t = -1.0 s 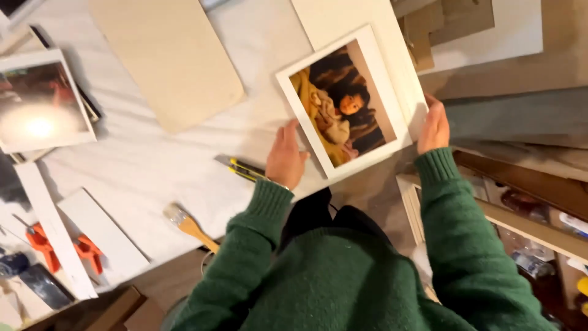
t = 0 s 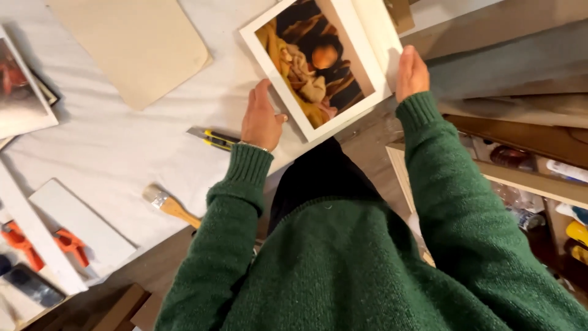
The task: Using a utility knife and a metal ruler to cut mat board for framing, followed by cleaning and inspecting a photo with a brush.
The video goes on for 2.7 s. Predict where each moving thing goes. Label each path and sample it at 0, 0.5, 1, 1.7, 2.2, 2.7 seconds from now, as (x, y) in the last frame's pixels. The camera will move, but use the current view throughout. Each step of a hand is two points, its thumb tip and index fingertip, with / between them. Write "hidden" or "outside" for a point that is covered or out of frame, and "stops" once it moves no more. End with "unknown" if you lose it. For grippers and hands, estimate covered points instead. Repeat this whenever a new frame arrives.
beige mat board sheet: (127, 32) (127, 32) (127, 32) (127, 32) (111, 31) (106, 32)
left hand: (285, 117)/(268, 80) (280, 112)/(264, 75) (266, 124)/(254, 89) (128, 148)/(101, 143) (125, 115)/(107, 94) (101, 99)/(79, 88)
right hand: (410, 47)/(400, 53) (407, 47)/(402, 47) (402, 71)/(395, 64) (307, 91)/(308, 77) (156, 61)/(173, 41) (129, 60)/(137, 55)

